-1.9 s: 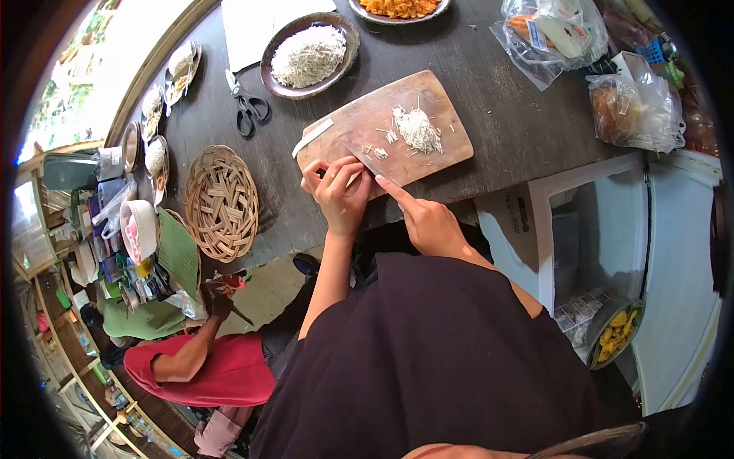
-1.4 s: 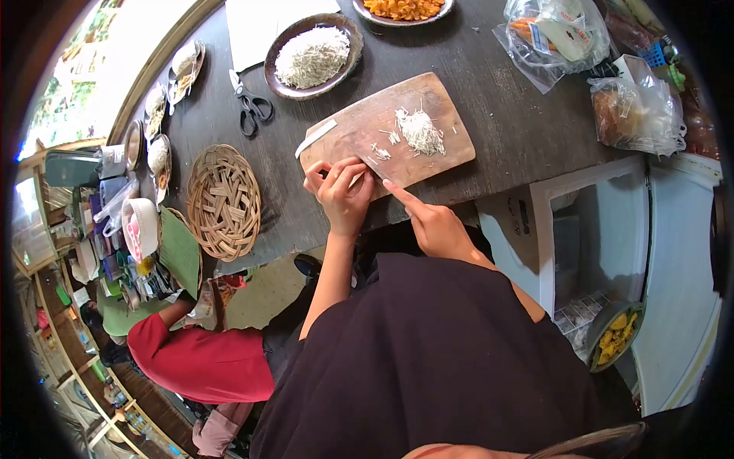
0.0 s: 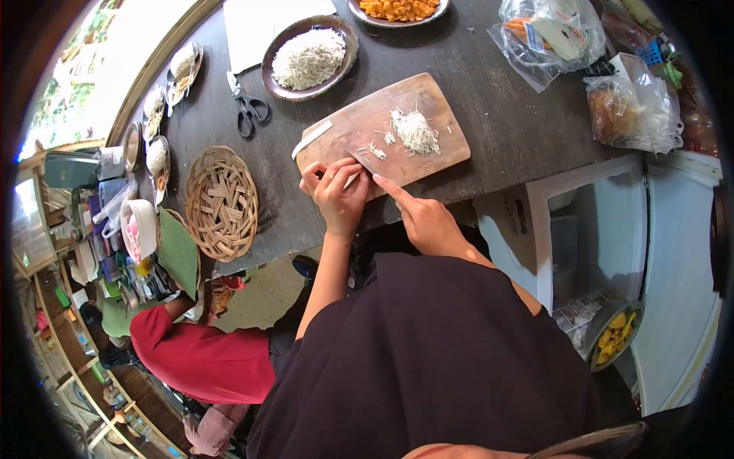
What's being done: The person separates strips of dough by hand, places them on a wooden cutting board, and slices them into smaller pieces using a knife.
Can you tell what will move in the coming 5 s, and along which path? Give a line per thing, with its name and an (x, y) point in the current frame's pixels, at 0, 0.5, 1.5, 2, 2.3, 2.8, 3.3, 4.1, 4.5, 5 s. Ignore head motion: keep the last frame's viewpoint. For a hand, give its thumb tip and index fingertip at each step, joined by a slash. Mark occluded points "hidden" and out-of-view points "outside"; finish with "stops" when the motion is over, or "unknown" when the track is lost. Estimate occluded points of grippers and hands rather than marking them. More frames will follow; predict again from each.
green-handled knife: (374, 174) (378, 179) (373, 172) (385, 169) (394, 157) (386, 172) (398, 171) (456, 117) (459, 113) (498, 128)
short white dough strip: (351, 179) (350, 179) (351, 179) (353, 176) (354, 176) (355, 177) (356, 174) (359, 168) (362, 166) (393, 162)
left hand: (364, 171)/(359, 167) (364, 170)/(360, 167) (364, 169)/(360, 167) (365, 167)/(362, 166) (365, 167)/(362, 166) (366, 169)/(361, 167) (364, 168)/(362, 168) (370, 185)/(361, 165) (376, 186)/(366, 163) (398, 181)/(397, 163)
right hand: (401, 206)/(380, 171) (406, 209)/(386, 177) (404, 201)/(382, 168) (416, 200)/(395, 164) (418, 195)/(394, 164) (416, 200)/(392, 176) (423, 202)/(405, 168) (462, 150)/(470, 126) (464, 138)/(473, 134) (500, 163)/(514, 147)

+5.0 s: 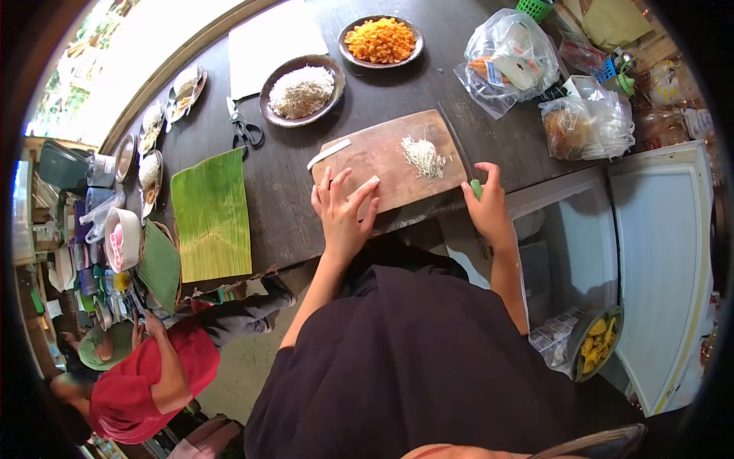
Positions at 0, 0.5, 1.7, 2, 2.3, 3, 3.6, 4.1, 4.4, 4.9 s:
green-handled knife: (461, 150) (397, 183) (394, 186) (408, 176) (391, 185) (386, 187) (384, 190) (385, 191) (382, 192) (387, 193)
right hand: (464, 179)/(476, 166) (416, 215)/(410, 182) (411, 217)/(399, 182) (419, 210)/(410, 177) (406, 217)/(396, 182) (408, 222)/(391, 183) (409, 225)/(389, 185) (410, 227)/(389, 186) (407, 227)/(385, 188) (414, 228)/(393, 188)

